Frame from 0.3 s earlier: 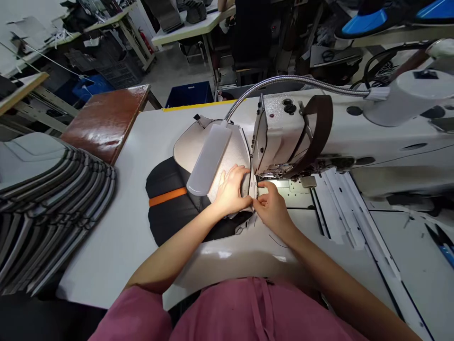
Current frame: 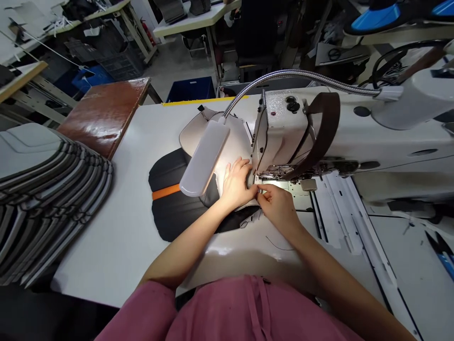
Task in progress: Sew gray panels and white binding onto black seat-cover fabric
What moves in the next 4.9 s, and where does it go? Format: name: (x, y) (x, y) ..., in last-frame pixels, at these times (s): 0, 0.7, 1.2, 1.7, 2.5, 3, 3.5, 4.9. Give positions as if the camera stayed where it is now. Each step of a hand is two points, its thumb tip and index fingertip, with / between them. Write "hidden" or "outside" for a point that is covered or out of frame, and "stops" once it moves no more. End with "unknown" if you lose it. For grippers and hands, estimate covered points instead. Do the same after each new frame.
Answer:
left hand: (252, 186)/(253, 170) (254, 184)/(255, 169) (238, 215)/(241, 209) (254, 181)/(245, 187) (251, 180)/(245, 184) (253, 183)/(249, 186) (253, 195)/(253, 191) (253, 192)/(250, 187)
right hand: (259, 195)/(254, 188) (267, 207)/(259, 194) (262, 213)/(258, 205) (241, 216)/(242, 207) (240, 219)/(242, 221) (249, 217)/(246, 219) (251, 228)/(255, 211) (249, 217)/(252, 209)

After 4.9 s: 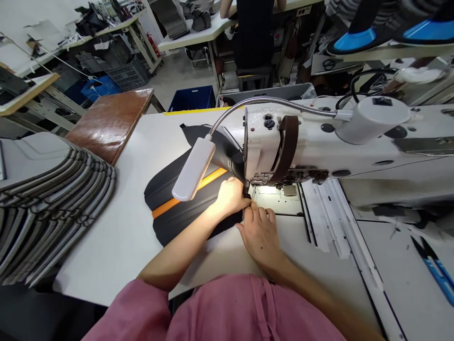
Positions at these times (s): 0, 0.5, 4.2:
black seat cover with orange stripe and bound edge: (200, 189) (199, 188) (169, 219)
left hand: (247, 197)/(244, 192) (246, 193)/(246, 188) (186, 207)/(180, 197)
right hand: (242, 220)/(246, 213) (250, 211)/(245, 217) (227, 192)/(226, 199)

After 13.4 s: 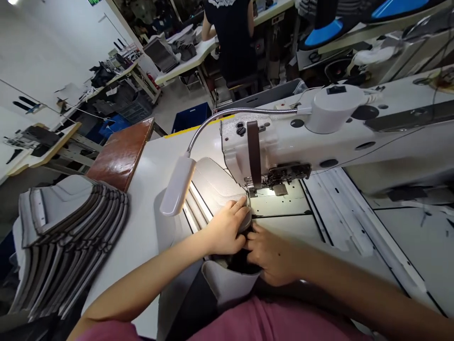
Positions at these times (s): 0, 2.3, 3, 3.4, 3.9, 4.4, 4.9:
black seat cover with gray backing: (223, 275) (236, 249) (239, 265) (241, 266) (241, 279) (240, 283) (237, 274)
gray quilted panel: (202, 204) (204, 194) (206, 199) (205, 200) (202, 202) (201, 206) (196, 201)
left hand: (239, 238)/(250, 211) (250, 212)/(253, 204) (241, 219)/(246, 212) (240, 222)/(250, 210) (246, 209)/(250, 207) (250, 216)/(256, 199) (237, 238)/(247, 209)
right hand: (256, 273)/(254, 269) (319, 196)/(286, 176) (306, 167)/(287, 120) (284, 248)/(263, 248) (260, 237)/(243, 229) (263, 260)/(249, 257) (270, 237)/(248, 212)

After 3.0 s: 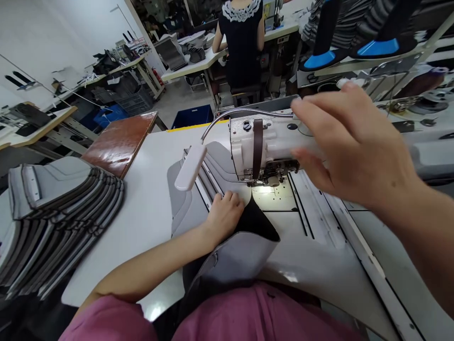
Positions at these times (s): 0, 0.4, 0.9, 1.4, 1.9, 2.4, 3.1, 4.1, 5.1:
black seat cover with gray backing: (231, 251) (233, 251) (231, 263) (230, 265) (228, 258) (230, 259) (218, 244) (220, 240) (213, 214)
gray quilted panel: (206, 189) (205, 190) (202, 192) (200, 195) (196, 191) (196, 192) (204, 190) (204, 184) (197, 169)
left hand: (236, 210)/(241, 205) (235, 212)/(244, 203) (241, 202)/(245, 201) (245, 209)/(251, 194) (231, 227)/(242, 203) (234, 222)/(243, 204) (242, 203)/(252, 196) (245, 205)/(252, 199) (242, 215)/(253, 208)
right hand: (298, 156)/(288, 117) (272, 238)/(253, 238) (252, 229)/(236, 220) (252, 248)/(240, 246) (261, 228)/(244, 204) (258, 242)/(246, 226) (239, 244)/(237, 234) (239, 248)/(236, 241) (238, 247)/(234, 234)

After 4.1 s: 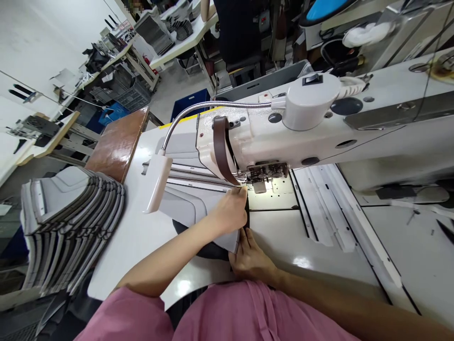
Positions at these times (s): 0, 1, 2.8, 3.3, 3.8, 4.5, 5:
black seat cover with gray backing: (213, 244) (205, 216) hidden hidden hidden (179, 240) (178, 241)
gray quilted panel: (192, 188) (184, 171) hidden hidden hidden hidden hidden
white binding strip with black edge: hidden hidden (348, 229) (323, 226) (281, 280) (223, 268) (224, 262)
left hand: (237, 206)/(246, 198) (235, 216)/(248, 207) unknown
right hand: (233, 250)/(232, 242) (233, 248)/(229, 235) (352, 208)/(362, 213) (310, 210)/(315, 225) (267, 251)/(263, 234) (223, 277)/(216, 243) (225, 247)/(213, 232)

